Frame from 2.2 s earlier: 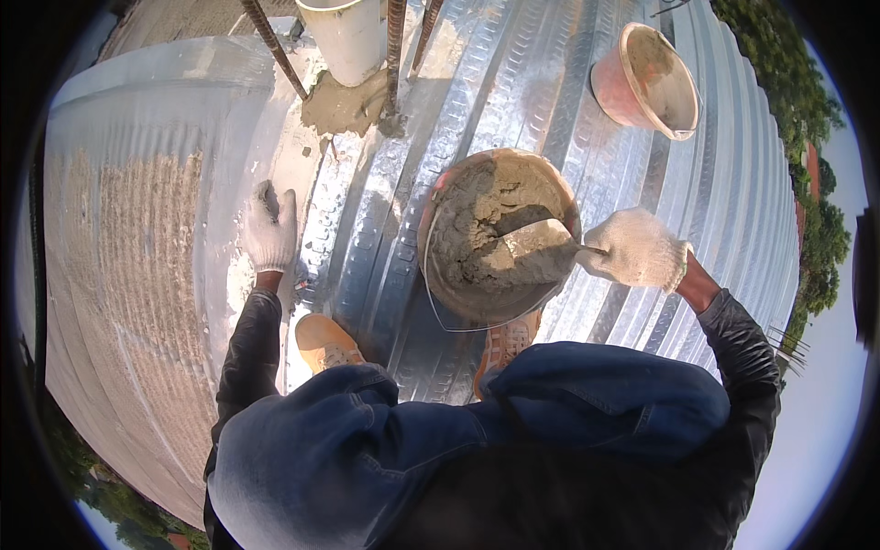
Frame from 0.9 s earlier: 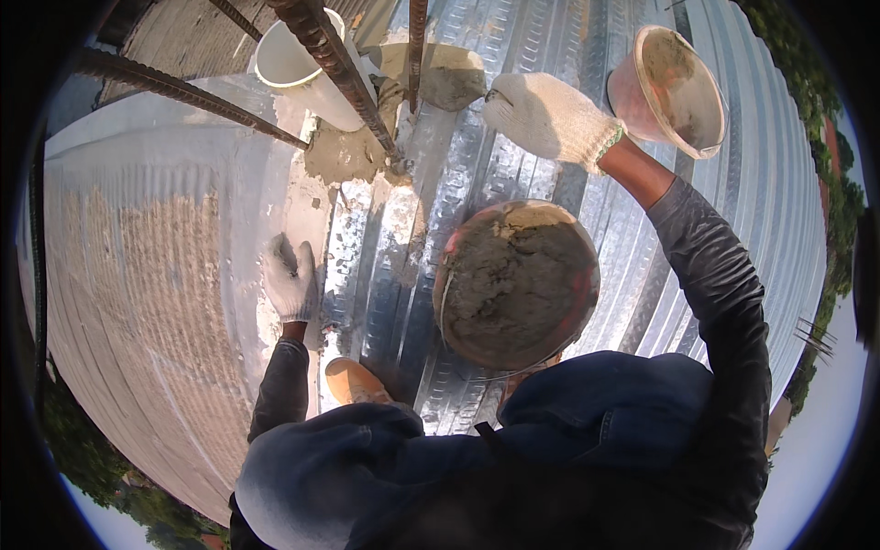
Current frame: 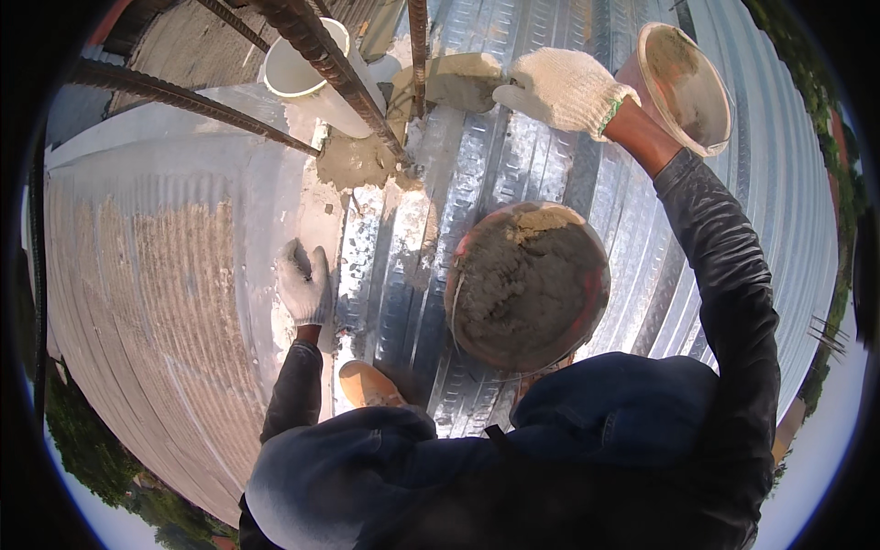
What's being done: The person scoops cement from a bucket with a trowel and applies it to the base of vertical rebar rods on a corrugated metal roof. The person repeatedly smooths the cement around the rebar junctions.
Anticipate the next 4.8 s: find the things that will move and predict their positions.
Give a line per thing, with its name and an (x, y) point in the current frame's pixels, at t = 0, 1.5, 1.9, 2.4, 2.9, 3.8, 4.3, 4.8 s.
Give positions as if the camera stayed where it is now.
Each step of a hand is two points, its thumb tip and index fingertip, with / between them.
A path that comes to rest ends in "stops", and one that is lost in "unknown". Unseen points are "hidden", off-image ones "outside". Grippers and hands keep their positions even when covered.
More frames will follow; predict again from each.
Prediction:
steel trowel with wooden handle: (467, 80) (379, 163) (390, 162) (368, 191) (371, 173) (385, 149) (380, 150) (385, 141)
right hand: (504, 94)/(525, 86) (347, 192)/(349, 191) (358, 195)/(361, 195) (337, 232)/(334, 233) (329, 214)/(338, 216) (337, 176)/(352, 176) (333, 179)/(345, 181) (360, 153)/(358, 163)

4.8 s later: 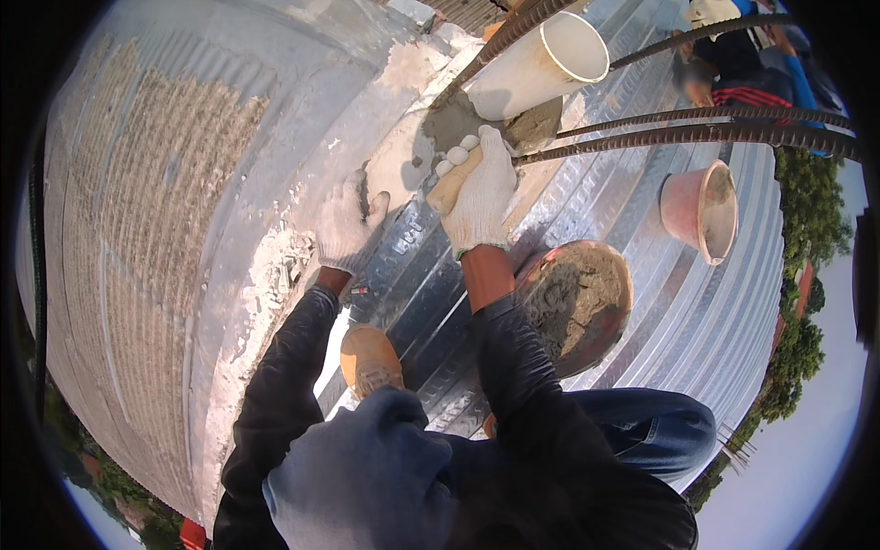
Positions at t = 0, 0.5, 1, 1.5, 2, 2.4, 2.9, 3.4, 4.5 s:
steel trowel with wooden handle: (520, 135) (484, 173) (484, 219) (535, 208) (623, 263) (617, 276) (601, 270) (658, 278) (630, 312)
left hand: (383, 196)/(360, 172) (386, 194)/(364, 170) (383, 194)/(360, 173) (392, 185)/(373, 166) (291, 280)/(272, 269) (281, 325)/(270, 319) (275, 321)/(267, 317) (271, 322)/(263, 316) (268, 291)/(260, 284)
right hand: (491, 130)/(481, 137) (439, 186)/(434, 193) (430, 235)/(425, 240) (522, 326)/(530, 312) (655, 296)/(664, 288) (644, 324)/(647, 308) (617, 329)/(615, 313) (680, 326)/(685, 308) (651, 354)/(658, 350)

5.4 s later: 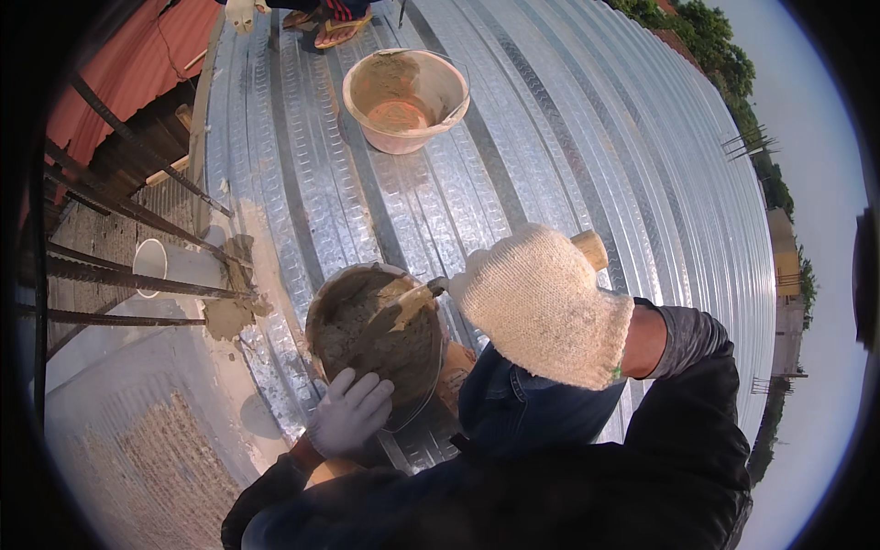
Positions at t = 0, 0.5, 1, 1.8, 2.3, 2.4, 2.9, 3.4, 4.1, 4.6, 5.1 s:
steel trowel with wooden handle: (417, 300) (382, 311) (546, 256) outside outside outside outside outside outside outside outside
pink bucket filled with cement: (374, 334) (364, 335) (357, 349) (502, 241) (703, 292) (714, 299) (732, 378) (706, 464) (666, 540) outside outside
left hand: (377, 415)/(384, 403) (377, 438)/(350, 428) (356, 397)/(321, 397) (635, 198)/(580, 207) (748, 305)/(727, 305) (755, 313)/(736, 313) (771, 384)/(754, 383) (738, 473)/(720, 476) (701, 542)/(684, 547) outside outside
right hand: (468, 336)/(439, 302) (480, 355)/(448, 322) (570, 354)/(564, 366) outside outside outside outside outside outside outside outside

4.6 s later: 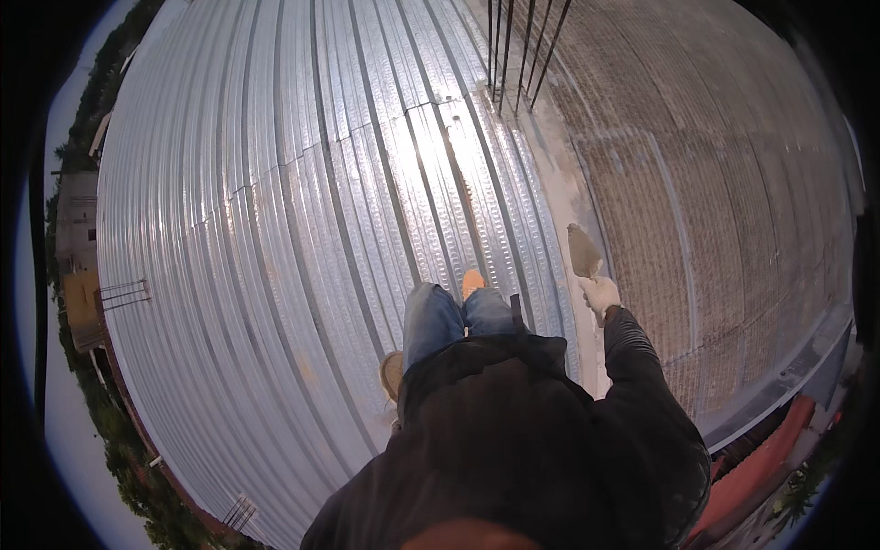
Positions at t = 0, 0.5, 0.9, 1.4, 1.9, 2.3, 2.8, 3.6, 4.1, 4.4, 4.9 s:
steel trowel with wooden handle: (584, 256) (573, 150) (553, 84) (551, 88) (570, 98) (453, 90) (302, 58) (376, 81) (382, 109) stops
pink bucket filled with cement: (393, 375) (376, 283) (345, 209) (326, 110) (376, 14) outside (439, 21) (408, 97) stops
left hand: (364, 399)/(383, 391) (335, 297)/(358, 290) (298, 217)/(321, 210) (286, 86)/(305, 91) outside outside (440, 18)/(434, 23) (402, 87)/(401, 84) (485, 66)/(488, 73) (501, 76)/(503, 84) (501, 77)/(501, 83)
right hand: (580, 280)/(582, 289) (562, 172)/(568, 181) (567, 74)/(560, 79) (566, 83)/(557, 83) (555, 95)/(554, 98) (440, 82)/(432, 83) (305, 41)/(302, 41) (369, 64)/(363, 66) (380, 92)/(375, 95) stops

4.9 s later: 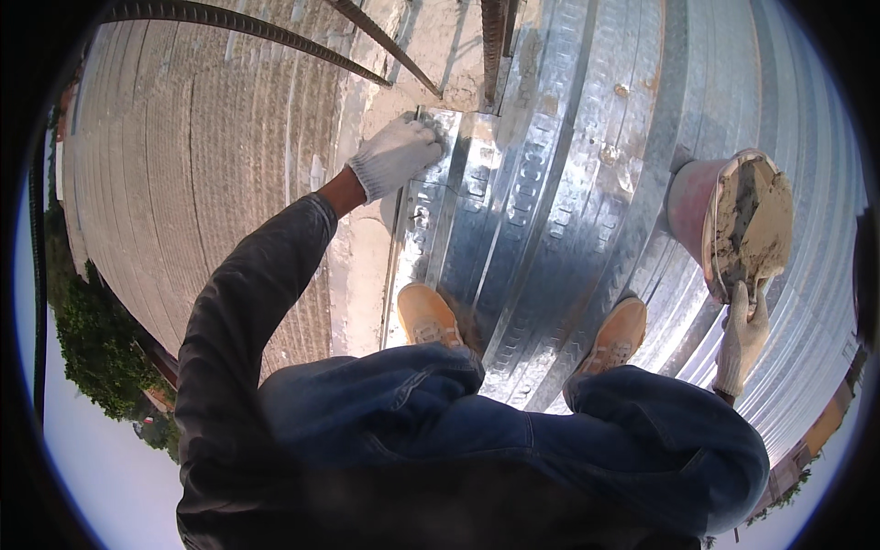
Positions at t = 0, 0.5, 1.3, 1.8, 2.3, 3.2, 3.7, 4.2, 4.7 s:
steel trowel with wooden handle: (765, 245) (774, 249) (765, 238) (785, 249) (758, 270) (712, 267) (653, 142) (600, 214) (458, 230)
left hand: (421, 170)/(431, 153) (465, 139)/(486, 116) (408, 220)/(406, 216) (402, 222)/(399, 235) (410, 219)/(368, 195) (417, 226)/(381, 202) (409, 213)/(352, 184) (409, 211)/(352, 183) (431, 243)/(407, 210)
right hand: (739, 284)/(743, 282) (745, 282)/(744, 284) (761, 288)/(764, 288) (790, 290)/(801, 312) (763, 289)/(757, 314) (737, 328)/(740, 342) (691, 220)/(700, 237) (638, 285)/(660, 287) (536, 248)/(538, 277)

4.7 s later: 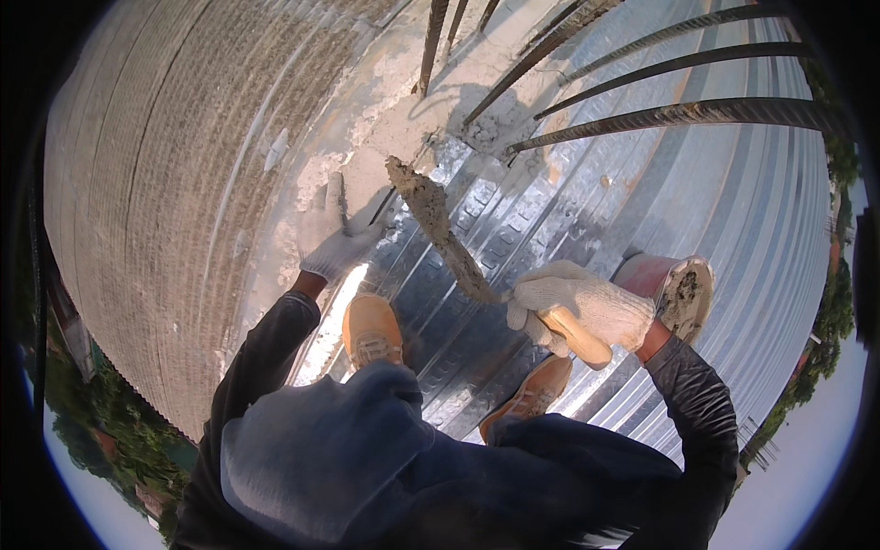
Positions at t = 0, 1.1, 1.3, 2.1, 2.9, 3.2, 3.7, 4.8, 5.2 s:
steel trowel with wooden handle: (457, 256) (410, 184) (404, 203) (392, 202) (601, 245) (733, 334) (681, 343) (695, 338) (633, 316)
left hand: (386, 259)/(367, 219) (367, 217)/(332, 175) (364, 217)/(330, 178) (362, 240)/(360, 216) (372, 225)/(371, 229) (358, 215)/(362, 211) (361, 207)/(355, 196) (382, 220)/(342, 186) (382, 215)/(332, 169)
right hand: (530, 291)/(515, 316) (393, 218)/(376, 235) (382, 237)/(369, 254) (373, 236)/(362, 250) (619, 318)/(630, 314) (732, 379)/(739, 390) (684, 369)/(685, 382) (695, 383)/(691, 400) (651, 374)/(659, 381)

